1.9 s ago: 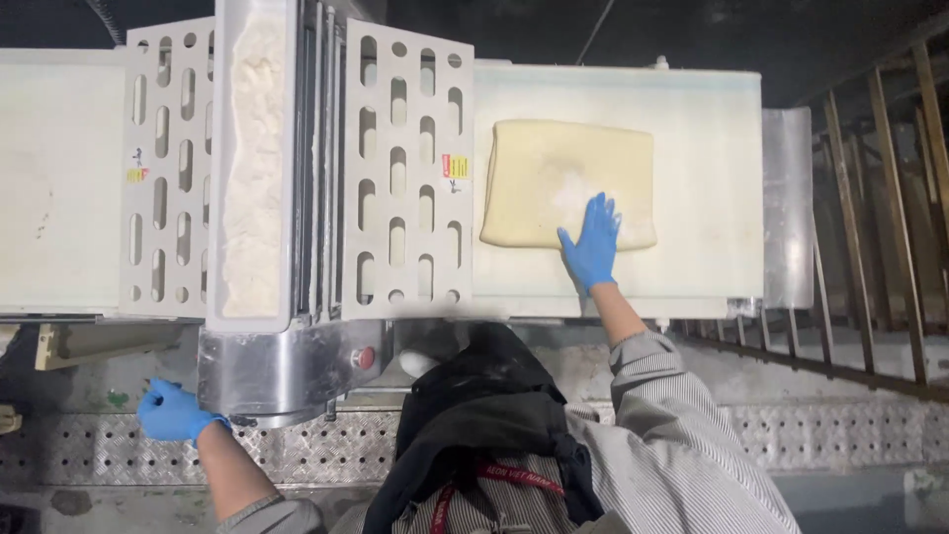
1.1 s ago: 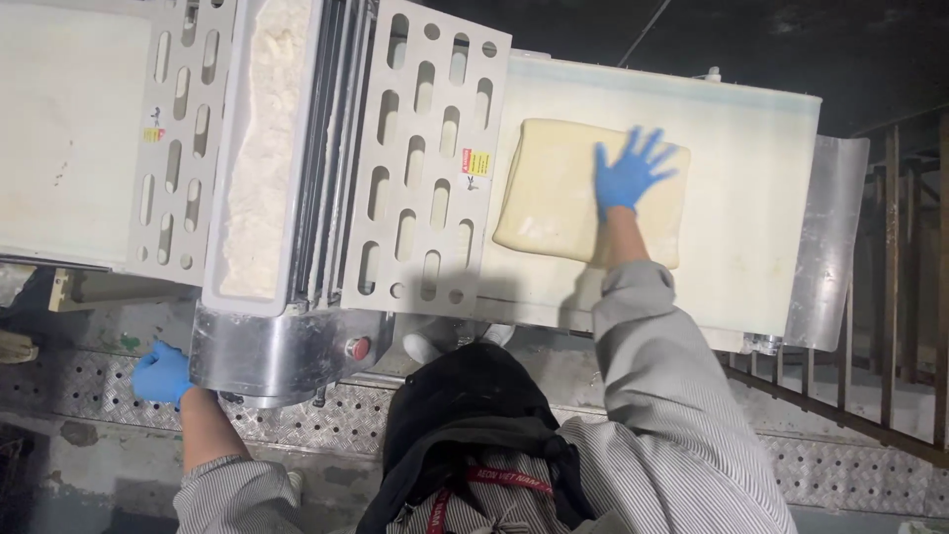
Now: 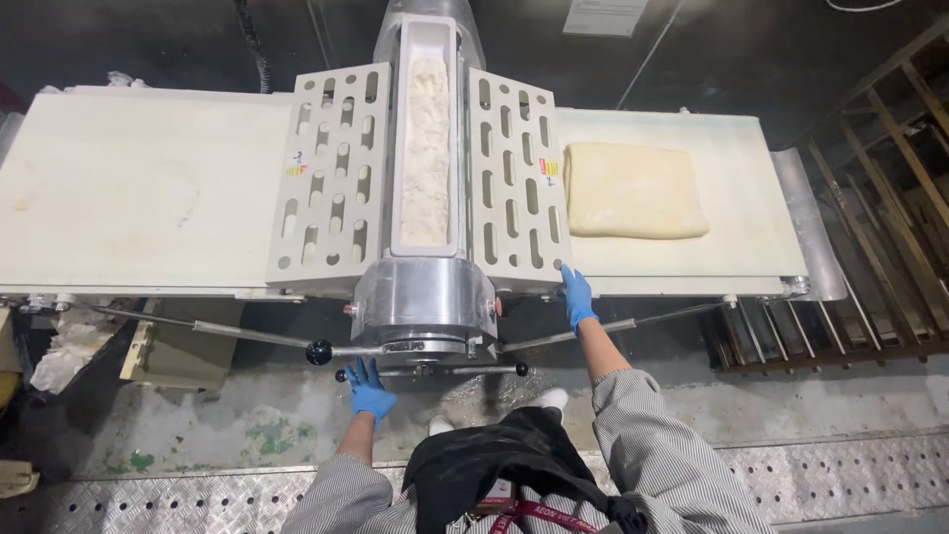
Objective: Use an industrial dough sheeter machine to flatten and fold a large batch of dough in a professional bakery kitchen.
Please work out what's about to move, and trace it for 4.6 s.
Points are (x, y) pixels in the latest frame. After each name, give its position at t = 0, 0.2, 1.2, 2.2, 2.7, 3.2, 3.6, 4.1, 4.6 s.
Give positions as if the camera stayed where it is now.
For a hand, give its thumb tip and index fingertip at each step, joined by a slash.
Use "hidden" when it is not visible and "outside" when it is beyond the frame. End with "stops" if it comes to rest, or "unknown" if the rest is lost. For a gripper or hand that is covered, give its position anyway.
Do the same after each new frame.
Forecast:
thickness lever with black ball knob: (319, 352) (319, 352) (319, 352) (310, 355) (408, 346) (402, 350) (385, 346) (385, 346) (442, 349)
left hand: (396, 392)/(371, 357) (398, 397)/(375, 357) (406, 395)/(372, 354) (288, 333)/(304, 346) (457, 357)/(467, 318) (458, 352)/(476, 315) (450, 346)/(476, 311) (451, 345)/(477, 311) (489, 345)/(488, 336)
right hand: (565, 267)/(559, 266) (568, 269)/(564, 267) (574, 266)/(569, 266) (494, 382)/(500, 371) (486, 402)/(487, 358) (486, 400)/(487, 359) (484, 396)/(485, 357) (484, 396)/(485, 358) (491, 383)/(498, 378)

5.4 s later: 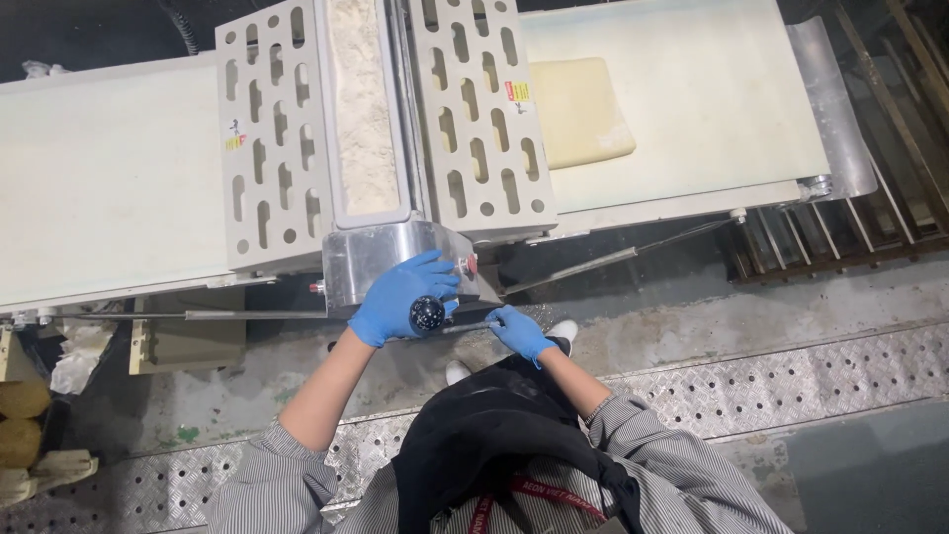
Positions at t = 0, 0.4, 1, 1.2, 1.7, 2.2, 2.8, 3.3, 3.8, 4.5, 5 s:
thickness lever with black ball knob: (427, 313) (427, 312) (429, 312) (430, 312) (429, 311) (437, 313) (452, 313) stops
metal control bar with black end knobs: (427, 334) (421, 335) (422, 333) (423, 334) (422, 334) (407, 337) stops
right hand: (489, 324)/(489, 319) (488, 324)/(490, 320) (488, 324)/(492, 320) (487, 325)/(490, 321) (487, 325)/(490, 320) (487, 348)/(490, 315) stops

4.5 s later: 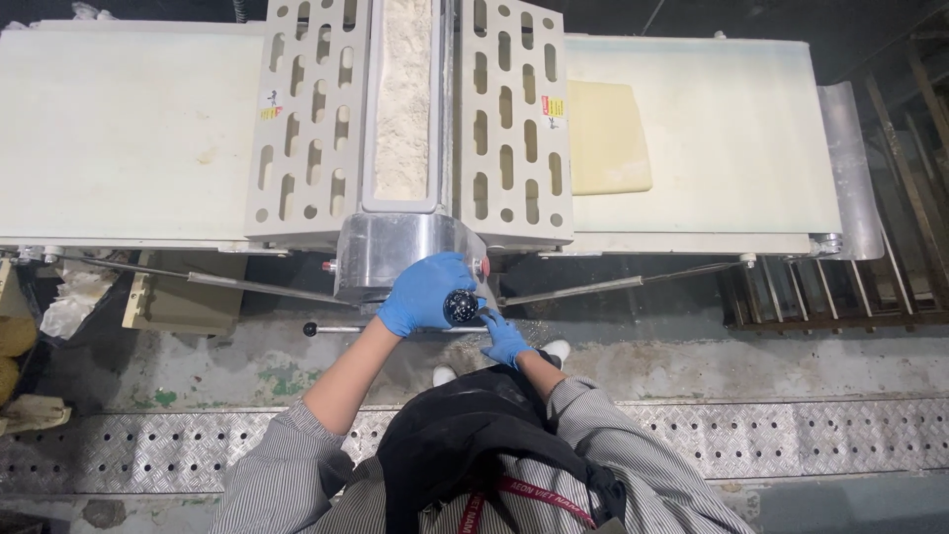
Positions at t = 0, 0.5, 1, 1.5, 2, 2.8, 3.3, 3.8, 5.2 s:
thickness lever with black ball knob: (460, 307) (460, 305) (476, 303) (478, 303) (478, 302) (480, 303) (482, 303) (484, 304) (495, 307)
left hand: (472, 313)/(471, 293) (477, 308)/(466, 296) (482, 302)/(468, 293) (484, 305)/(468, 299) (481, 304)/(466, 298) (485, 306)/(466, 298) (483, 305)/(467, 299) (484, 308)/(470, 301) (485, 298)/(477, 293)
right hand: (480, 352)/(484, 312) (480, 351)/(483, 312) (485, 336)/(498, 330) (485, 331)/(496, 327) (484, 330)/(495, 327) (485, 331)/(493, 324) (486, 331)/(493, 325) (485, 330)/(493, 325) (477, 350)/(484, 317)

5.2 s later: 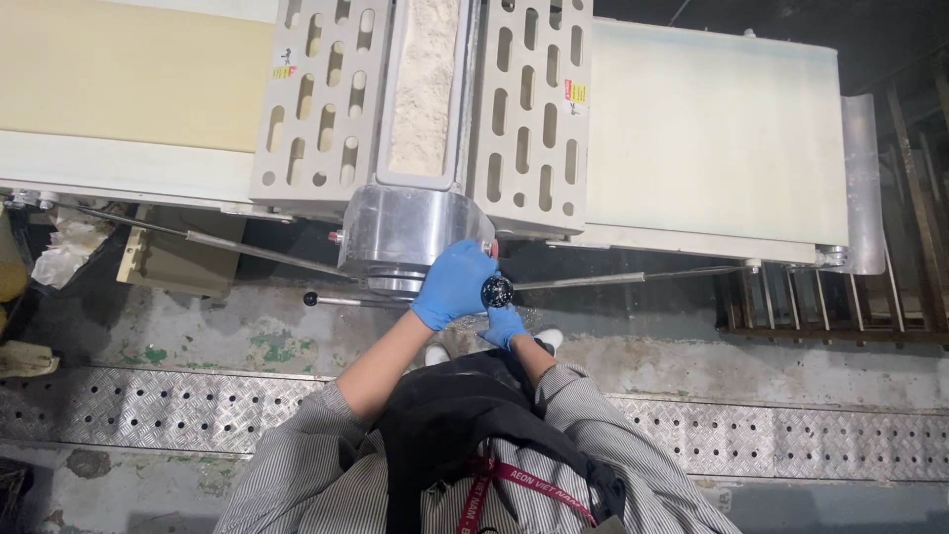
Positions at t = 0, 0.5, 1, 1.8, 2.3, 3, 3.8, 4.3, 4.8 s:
thickness lever with black ball knob: (497, 292) (493, 291) (493, 290) (497, 288) (500, 287) (504, 285) (508, 285) (514, 284) (516, 281)
left hand: (494, 282)/(487, 277) (420, 307)/(422, 285) (495, 284)/(481, 274) (488, 285)/(473, 282) (489, 283)/(474, 279) (483, 290)/(473, 285) stops
right hand: (476, 333)/(485, 301) (473, 336)/(481, 301) (474, 334)/(483, 301) (475, 333)/(486, 307) (476, 333)/(486, 306) (476, 332)/(482, 302) (478, 324)/(481, 299) (483, 318)/(498, 306) (481, 316)/(499, 315)

